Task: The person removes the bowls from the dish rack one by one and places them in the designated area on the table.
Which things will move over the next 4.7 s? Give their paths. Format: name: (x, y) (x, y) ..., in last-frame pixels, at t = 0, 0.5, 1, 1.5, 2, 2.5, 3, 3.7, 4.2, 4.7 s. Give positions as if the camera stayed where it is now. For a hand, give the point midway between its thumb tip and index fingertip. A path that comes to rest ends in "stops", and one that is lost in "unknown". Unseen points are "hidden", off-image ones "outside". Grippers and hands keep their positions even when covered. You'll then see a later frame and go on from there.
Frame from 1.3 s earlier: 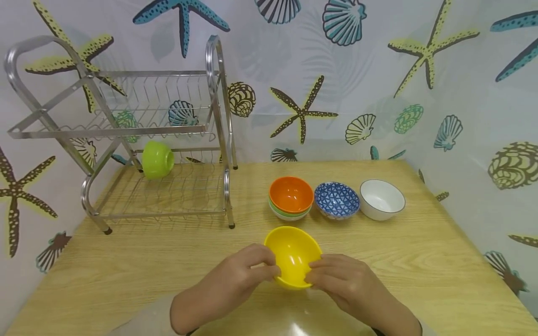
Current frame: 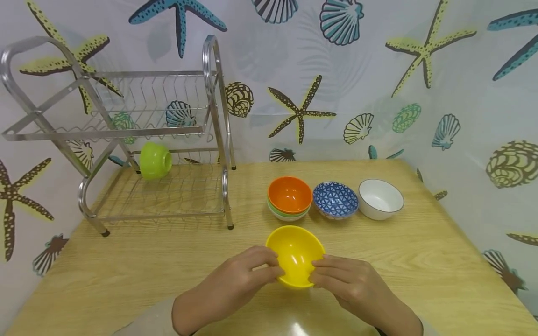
yellow bowl: (295, 257) (296, 254) (306, 250) (354, 230) (383, 221) (410, 219) (439, 216) (437, 208) (431, 204) (426, 201)
left hand: (281, 273) (284, 267) (264, 239) (243, 230) (228, 227) (218, 226) (212, 227) (212, 230) (213, 228) (208, 225)
right hand: (314, 274) (315, 272) (325, 269) (368, 252) (393, 242) (417, 239) (441, 232) (437, 220) (427, 216) (421, 212)

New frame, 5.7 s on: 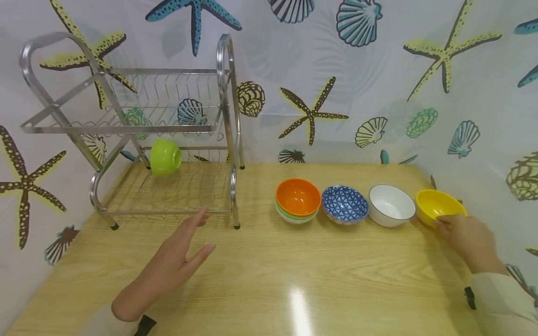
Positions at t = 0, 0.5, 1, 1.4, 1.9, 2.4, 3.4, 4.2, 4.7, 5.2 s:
left hand: (214, 223) (216, 222) (218, 225) (219, 228) (220, 222) (206, 197) (172, 167) (158, 156) (167, 157) (162, 158)
right hand: (430, 220) (427, 221) (415, 215) (392, 226) (368, 240) (358, 254) (345, 270) (341, 277) stops

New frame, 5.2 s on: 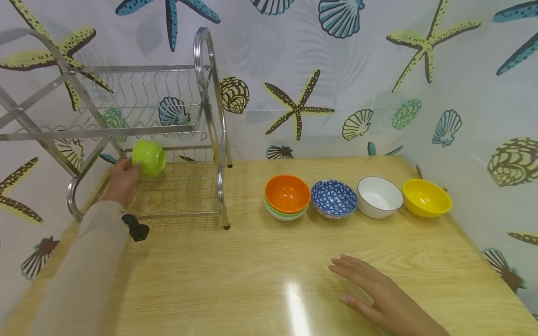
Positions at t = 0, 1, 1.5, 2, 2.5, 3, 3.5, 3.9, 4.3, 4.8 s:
lime green bowl: (149, 159) (151, 158) (151, 159) (152, 159) (153, 160) (161, 159) (166, 166) (164, 180) (168, 191) (193, 217)
left hand: (144, 160) (147, 162) (150, 162) (155, 161) (153, 161) (163, 163) (165, 173) (159, 188) (158, 201) (179, 220)

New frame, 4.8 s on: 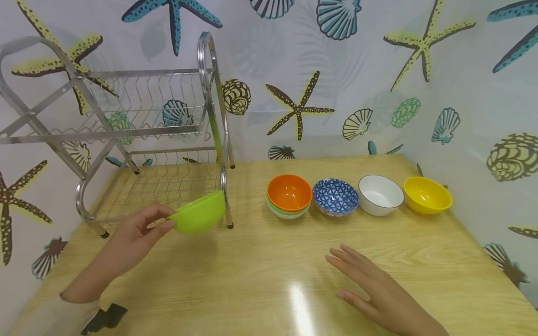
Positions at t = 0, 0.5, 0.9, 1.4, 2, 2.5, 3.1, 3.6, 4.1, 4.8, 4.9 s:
lime green bowl: (198, 213) (228, 237) (252, 251) (274, 269) (291, 272) (302, 273) (304, 271) (304, 267) (322, 245) (407, 197) (414, 193)
left hand: (184, 218) (212, 245) (236, 261) (255, 279) (273, 283) (281, 284) (282, 284) (287, 282) (279, 258) (262, 250) (257, 248)
right hand: (330, 269) (326, 273) (324, 275) (316, 283) (314, 287) (321, 289) (324, 290) (326, 284) (342, 263) (409, 215) (416, 211)

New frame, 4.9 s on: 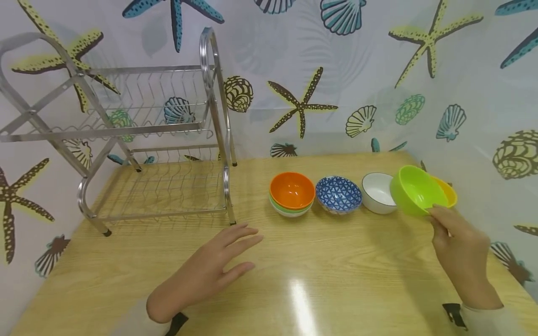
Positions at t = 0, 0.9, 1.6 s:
lime green bowl: (419, 191) (442, 182) (435, 187)
right hand: (421, 210) (439, 195) (429, 200)

